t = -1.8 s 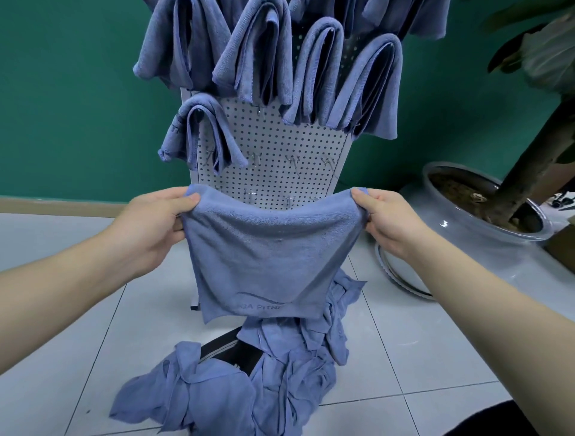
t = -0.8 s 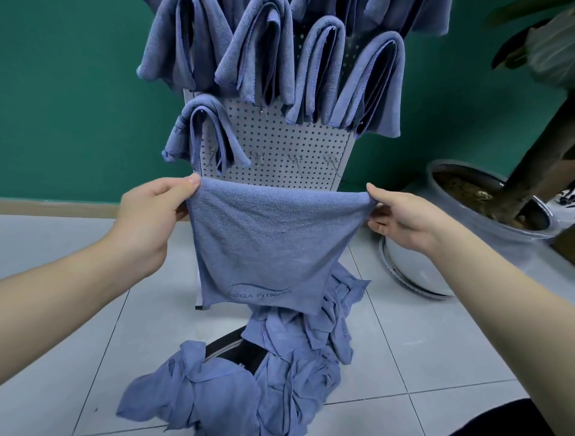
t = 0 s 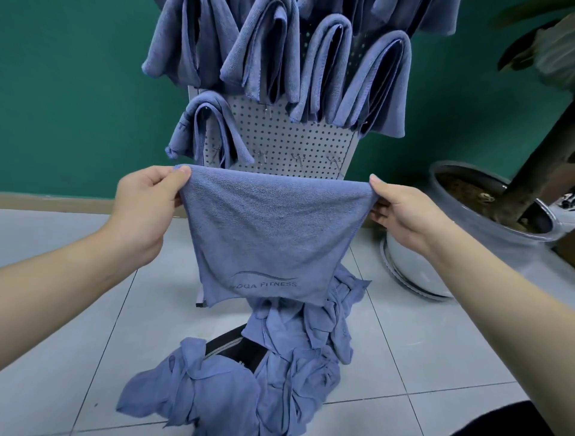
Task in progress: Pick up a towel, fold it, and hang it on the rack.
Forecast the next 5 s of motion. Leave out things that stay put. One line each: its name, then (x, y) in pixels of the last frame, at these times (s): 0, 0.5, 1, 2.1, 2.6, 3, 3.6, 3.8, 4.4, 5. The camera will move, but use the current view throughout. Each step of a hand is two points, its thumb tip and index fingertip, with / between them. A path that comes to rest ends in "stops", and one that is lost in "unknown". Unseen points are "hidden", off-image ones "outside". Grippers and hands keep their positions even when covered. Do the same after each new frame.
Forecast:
blue towel with printed logo: (271, 234) (267, 232) (257, 274) (259, 289) (259, 319) (253, 302) (266, 271) (270, 268) (291, 262) (259, 275)
left hand: (185, 168)/(192, 177) (190, 172)/(189, 168) (184, 224)/(180, 225) (262, 254)/(285, 250) (271, 264)/(278, 252) (269, 258)/(248, 251) (239, 230)/(248, 216) (245, 231)/(260, 220) (251, 225)/(221, 233) (243, 227)/(237, 223)
right hand: (364, 178)/(358, 189) (361, 195)/(357, 192) (327, 246)/(335, 247) (278, 232)/(269, 251) (275, 242)/(277, 263) (276, 246)/(269, 253) (316, 222)/(306, 223) (320, 212)/(309, 213) (325, 202)/(318, 206) (297, 219)/(290, 224)

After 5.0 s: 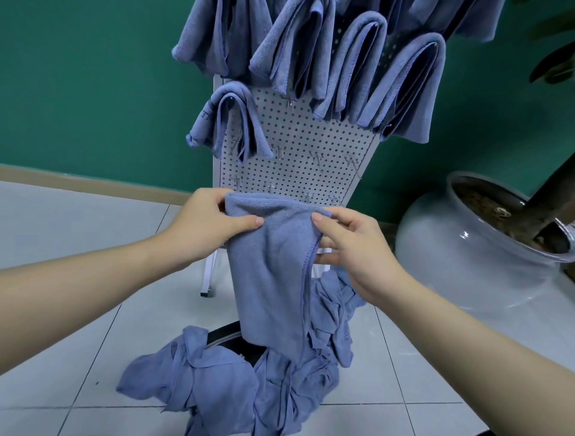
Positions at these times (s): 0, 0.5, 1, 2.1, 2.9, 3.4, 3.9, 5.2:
blue towel with printed logo: (272, 270) (260, 276) (275, 254) (282, 253) (277, 254) (308, 243) (296, 258) (310, 202)
left hand: (260, 221)/(255, 215) (274, 219)/(247, 227) (284, 221)/(287, 216) (302, 249)/(305, 229) (305, 240)/(309, 226) (306, 256)/(315, 246) (309, 273)/(317, 256) (297, 250)/(297, 231)
right hand: (316, 217)/(309, 221) (300, 227)/(288, 227) (305, 219)/(290, 220) (314, 194)/(310, 179) (309, 198)/(291, 198) (368, 165)/(372, 156) (363, 207)/(370, 210) (352, 185)/(338, 162)

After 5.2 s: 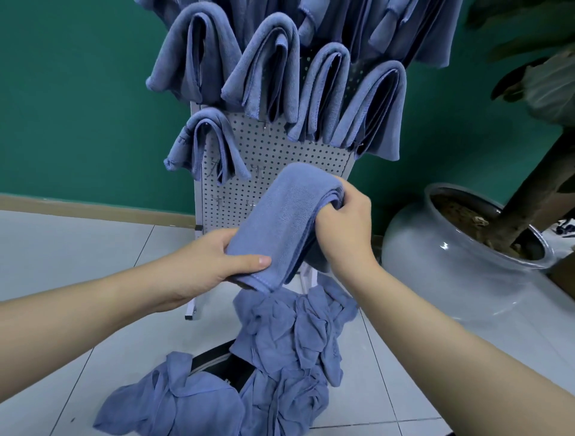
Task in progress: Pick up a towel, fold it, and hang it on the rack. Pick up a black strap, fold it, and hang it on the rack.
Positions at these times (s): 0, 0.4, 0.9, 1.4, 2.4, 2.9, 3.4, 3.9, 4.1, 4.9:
blue towel with printed logo: (287, 220) (285, 173) (269, 135) (263, 143) (260, 158) stops
black strap with gray stripes: (223, 364) (223, 364) (223, 364) (223, 364) (233, 366) (235, 368) (251, 299) (276, 244) (285, 236) (304, 239)
left hand: (270, 271)/(271, 251) (295, 198)/(281, 157) (241, 135)/(255, 128) (245, 141)/(253, 141) (224, 377)/(228, 361) (225, 378)/(218, 369) (253, 278)/(243, 278) (257, 257)/(270, 247) (255, 276)/(252, 263) (236, 232)/(230, 244)
right hand: (322, 205)/(306, 184) (300, 162)/(301, 152) (286, 135)/(273, 122) (278, 140)/(273, 141) (245, 366)/(250, 359) (239, 389)/(244, 358) (272, 290)/(262, 276) (295, 207)/(289, 217) (308, 200)/(307, 219) (345, 249)/(321, 225)

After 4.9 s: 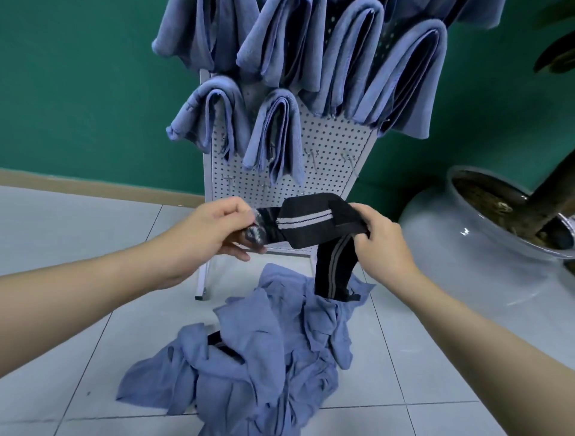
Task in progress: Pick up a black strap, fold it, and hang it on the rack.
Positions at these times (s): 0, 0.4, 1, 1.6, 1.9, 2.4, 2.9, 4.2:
black strap with gray stripes: (323, 225) (327, 230) (297, 237) (276, 262) (294, 266) (294, 253) (296, 245) (294, 270)
left hand: (252, 216)/(246, 228) (234, 186)/(252, 194) (213, 173)/(249, 167) (215, 161)/(228, 177) (263, 198)/(266, 204) (302, 295)/(304, 276) (294, 258)/(299, 252) (265, 243)/(294, 230)
right hand: (367, 236)/(341, 210) (345, 233)/(322, 225) (292, 265)/(288, 220) (284, 281)/(284, 287) (297, 246)/(293, 266) (330, 203)/(283, 219) (320, 216)/(295, 214) (289, 259)/(270, 256)

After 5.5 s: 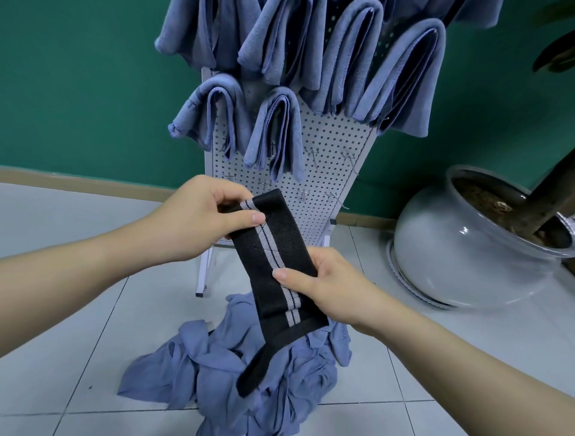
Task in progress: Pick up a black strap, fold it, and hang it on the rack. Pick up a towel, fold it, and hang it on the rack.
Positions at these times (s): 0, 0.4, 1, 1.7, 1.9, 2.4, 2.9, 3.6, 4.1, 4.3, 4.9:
black strap with gray stripes: (277, 265) (327, 262) (252, 202) (224, 182) (219, 186) (229, 183) stops
blue towel: hidden hidden (253, 338) (253, 338) (253, 338) (253, 338) (246, 336) (259, 253) (261, 255) (265, 262) (274, 263)
left hand: (261, 218)/(253, 229) (264, 220)/(257, 230) (241, 204)/(230, 192) (232, 189)/(232, 180) (231, 188)/(233, 177) (218, 279)/(216, 275) (225, 342)/(226, 343) (246, 180)/(233, 191) (206, 162)/(201, 185) (230, 175)/(241, 188) (289, 243)/(283, 194)
right hand: (277, 271)/(272, 273) (284, 263)/(288, 266) (244, 236)/(244, 240) (237, 218)/(238, 223) (235, 218)/(236, 222) (247, 306)/(250, 298) (261, 338)/(259, 338) (279, 200)/(284, 213) (361, 231)/(348, 235) (337, 213)/(327, 220) (304, 201)/(298, 211)

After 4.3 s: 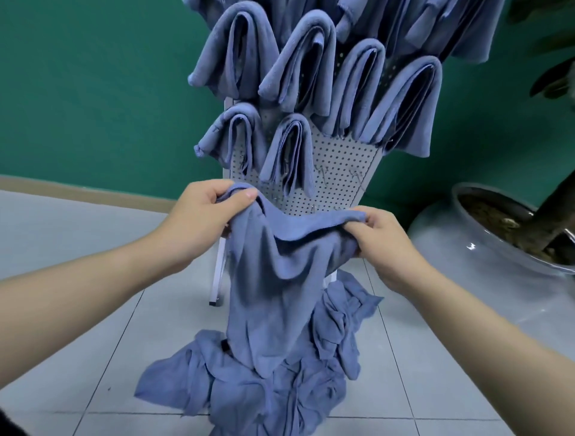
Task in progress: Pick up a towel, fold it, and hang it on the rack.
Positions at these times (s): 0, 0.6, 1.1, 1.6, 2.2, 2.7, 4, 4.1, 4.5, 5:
blue towel: (279, 270) (287, 270) (294, 257) (285, 258) (269, 277) (289, 275) (305, 262) (305, 257) (300, 253) (299, 253)
left hand: (250, 191)/(259, 202) (301, 250)/(296, 208) (294, 225)/(304, 221) (281, 240)/(298, 218) (281, 235)/(295, 209) (281, 237)/(294, 225) (224, 211)/(218, 229) (222, 207)/(225, 226) (242, 209)/(243, 218) (219, 194)/(233, 206)
right hand: (344, 226)/(335, 232) (314, 214)/(309, 224) (309, 201)/(307, 209) (300, 225)/(307, 229) (297, 220)/(306, 256) (307, 220)/(334, 246) (393, 198)/(385, 215) (393, 202)/(386, 219) (379, 205)/(366, 215) (382, 208)/(368, 217)

